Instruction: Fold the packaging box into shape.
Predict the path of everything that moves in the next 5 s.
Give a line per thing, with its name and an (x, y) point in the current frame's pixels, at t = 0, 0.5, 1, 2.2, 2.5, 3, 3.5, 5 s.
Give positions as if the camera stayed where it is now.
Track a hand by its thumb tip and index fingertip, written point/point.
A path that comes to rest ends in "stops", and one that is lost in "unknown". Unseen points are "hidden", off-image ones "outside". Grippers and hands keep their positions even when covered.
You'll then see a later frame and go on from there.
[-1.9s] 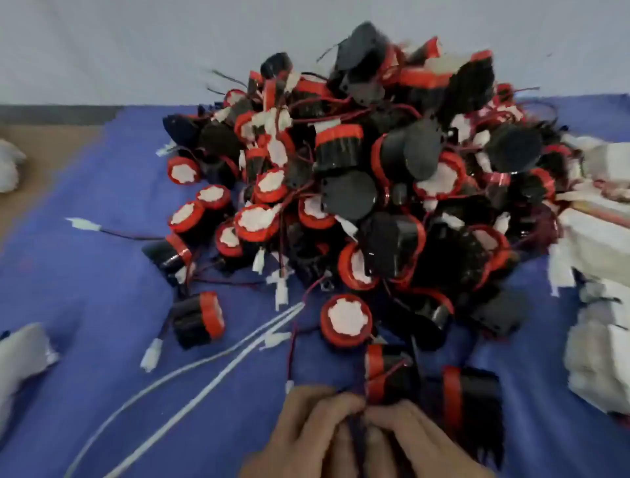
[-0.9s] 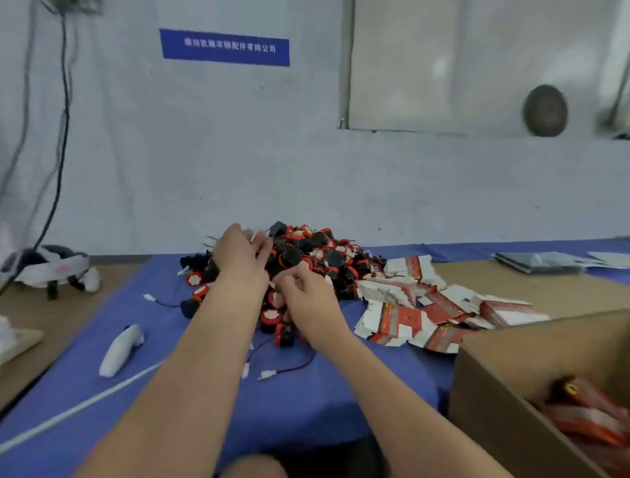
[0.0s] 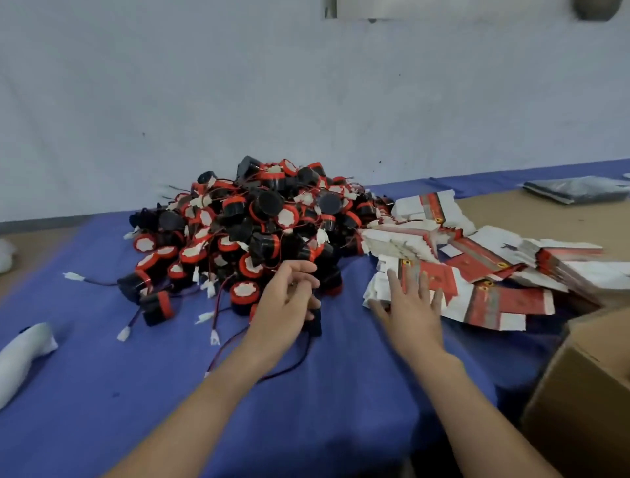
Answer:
red and white packaging box: (418, 281) (408, 282) (275, 307) (290, 341) (266, 315) (256, 315) (253, 317) (256, 328)
left hand: (302, 280)/(315, 272) (281, 292)/(294, 283) (219, 275)/(259, 281) (272, 301)/(247, 269) (238, 286)/(227, 274) (268, 299)/(264, 271) (250, 295)/(246, 260) (242, 312)/(245, 305)
right hand: (373, 295)/(392, 267) (400, 259)/(391, 253) (311, 259)/(289, 267) (290, 295)/(262, 315) (313, 266)/(291, 281) (239, 297)/(256, 263) (256, 287)/(255, 262) (247, 316)/(241, 288)

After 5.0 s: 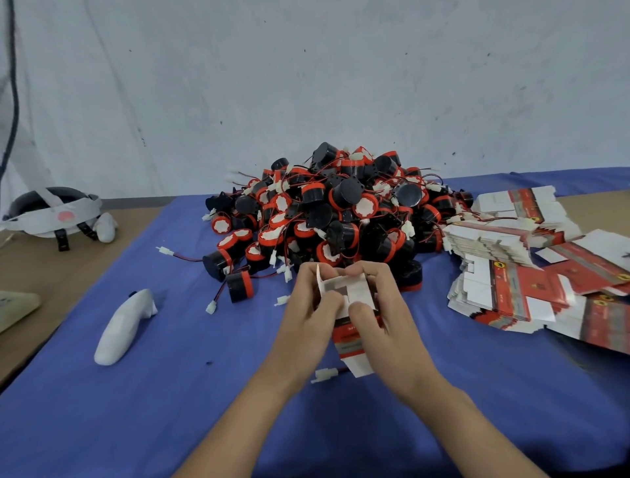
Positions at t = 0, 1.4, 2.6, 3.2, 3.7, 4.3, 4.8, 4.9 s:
red and white packaging box: (349, 315) (356, 307) (355, 293) (343, 290) (407, 280) (425, 310) (408, 319) (408, 317)
black and red headlamp: hidden hidden hidden hidden (382, 317) (382, 317) (357, 317) (356, 317)
left hand: (340, 298)/(342, 291) (364, 285)/(364, 272) (333, 269)/(361, 269) (343, 281)/(352, 271) (345, 300)/(355, 289) (309, 335)/(309, 334) (354, 321)/(332, 288) (356, 327)/(333, 289)
right hand: (350, 302)/(341, 272) (346, 309)/(355, 248) (367, 295)/(356, 252) (351, 296)/(367, 243) (417, 308)/(425, 272) (432, 343)/(434, 305) (414, 348)/(411, 308) (412, 347)/(411, 308)

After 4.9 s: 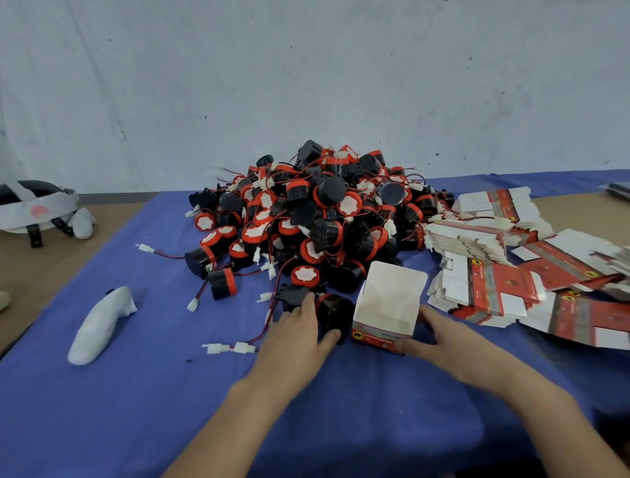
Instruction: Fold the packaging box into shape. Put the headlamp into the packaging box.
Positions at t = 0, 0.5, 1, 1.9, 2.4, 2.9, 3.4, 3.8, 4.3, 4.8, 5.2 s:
red and white packaging box: (387, 312) (392, 305) (392, 305) (392, 305) (392, 305) (392, 305) (392, 305) (392, 305) (363, 304) (341, 316) (341, 321)
black and red headlamp: (335, 312) (324, 273) (370, 306) (394, 270) (375, 293) (351, 298) (357, 290) (346, 294) (351, 302) (339, 322) (336, 329)
left hand: (338, 323)/(315, 285) (301, 266)/(313, 246) (352, 296)/(370, 276) (362, 300)/(365, 305) (346, 293)/(349, 281) (321, 279)/(341, 279) (337, 287)/(337, 273) (324, 283)/(322, 272) (329, 285)/(332, 273) (323, 293)/(335, 280) (331, 311)/(332, 305)
right hand: (392, 342)/(391, 304) (424, 272)/(428, 230) (340, 330)/(346, 289) (429, 252)/(378, 258) (392, 268)/(360, 264) (376, 286)/(351, 269) (402, 270)/(386, 245) (400, 325)/(426, 268) (368, 335)/(378, 287) (336, 349)/(344, 297) (339, 357)/(347, 308)

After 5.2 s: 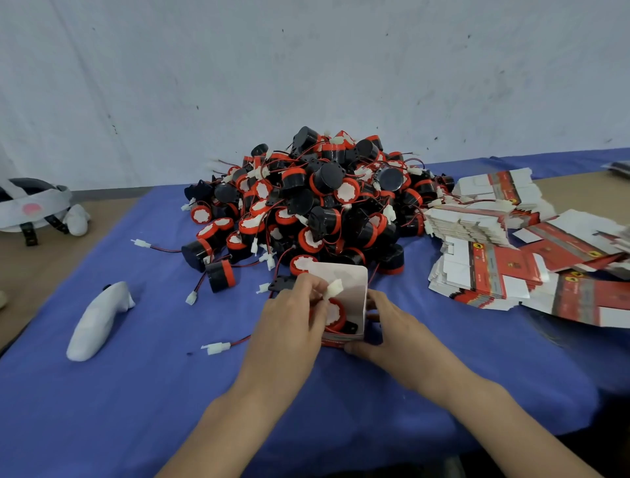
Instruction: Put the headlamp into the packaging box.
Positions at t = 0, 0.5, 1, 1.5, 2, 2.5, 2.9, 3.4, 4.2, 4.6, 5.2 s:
left hand: (330, 299)/(332, 293) (332, 301)/(333, 294) (316, 317)/(324, 304) (319, 306)/(327, 287) (312, 302)/(314, 300) (314, 304)/(329, 290) (316, 300)/(321, 289) (317, 300)/(321, 294) (310, 305)/(314, 300) (313, 304)/(322, 292) (302, 298)/(316, 280)
right hand: (341, 345)/(348, 296) (337, 307)/(347, 294) (350, 306)/(349, 306) (344, 307)/(346, 302) (345, 308)/(348, 306) (345, 307)/(348, 306) (344, 307)/(348, 306) (344, 307)/(348, 305) (343, 307)/(351, 312) (343, 307)/(349, 306) (344, 305)/(342, 287)

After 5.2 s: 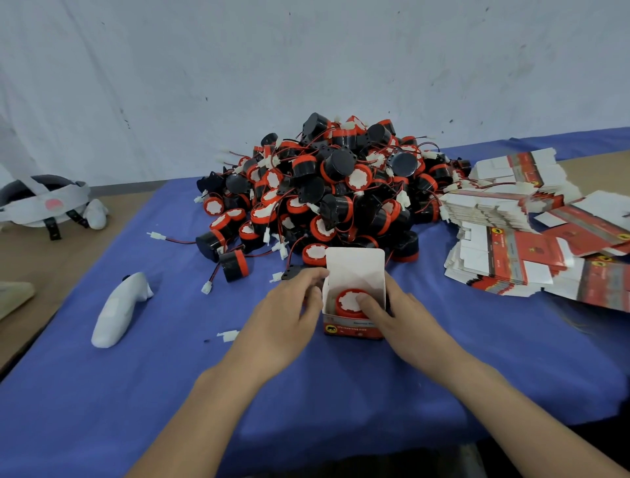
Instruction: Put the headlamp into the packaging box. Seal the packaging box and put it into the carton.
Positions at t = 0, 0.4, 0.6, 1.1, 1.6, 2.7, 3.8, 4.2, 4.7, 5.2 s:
red and white packaging box: (354, 301) (356, 303) (357, 303) (357, 307) (358, 314) (354, 298) (357, 299) (345, 309) stops
left hand: (315, 286)/(328, 267) (322, 290)/(335, 273) (324, 293)/(339, 287) (328, 303)/(344, 298) (330, 306)/(345, 297) (337, 304)/(349, 295) (341, 297)/(352, 292) (338, 282)/(345, 282) (326, 278)/(333, 281) (316, 276)/(323, 289)
right hand: (358, 292)/(355, 274) (380, 279)/(363, 268) (373, 281)/(363, 264) (368, 294)/(363, 282) (367, 296)/(365, 298) (367, 307)/(349, 275) (351, 310)/(348, 296) (348, 322)/(348, 310) (348, 323)/(347, 305) (348, 325)/(343, 303)

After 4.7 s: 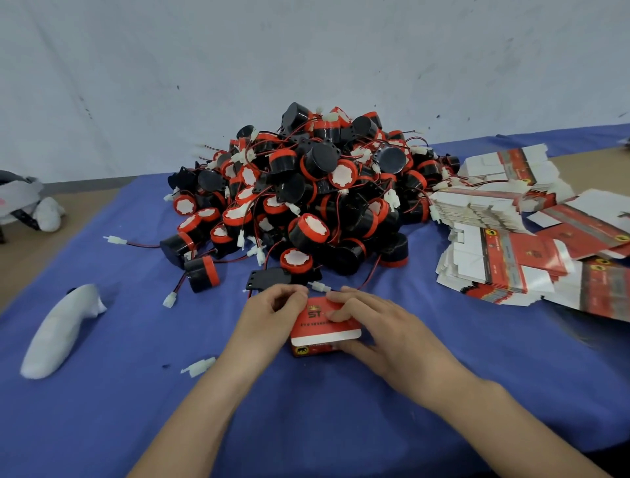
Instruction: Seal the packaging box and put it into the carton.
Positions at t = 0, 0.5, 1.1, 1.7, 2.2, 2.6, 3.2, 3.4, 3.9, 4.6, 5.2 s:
left hand: (306, 288)/(314, 293) (295, 287)/(303, 301) (318, 339)/(323, 327) (332, 335)/(328, 322) (305, 330)/(327, 325) (294, 331)/(326, 324) (319, 335)/(320, 332) (303, 337)/(305, 333) (310, 349)/(316, 308) (302, 327)/(312, 302) (302, 331)/(316, 300)
right hand: (330, 343)/(330, 320) (331, 344)/(325, 318) (334, 339)/(322, 324) (334, 340)/(327, 328) (344, 330)/(327, 324) (351, 326)/(327, 317) (342, 333)/(333, 332) (339, 334)/(337, 332) (336, 341)/(335, 318) (341, 325)/(329, 307) (338, 328)/(326, 315)

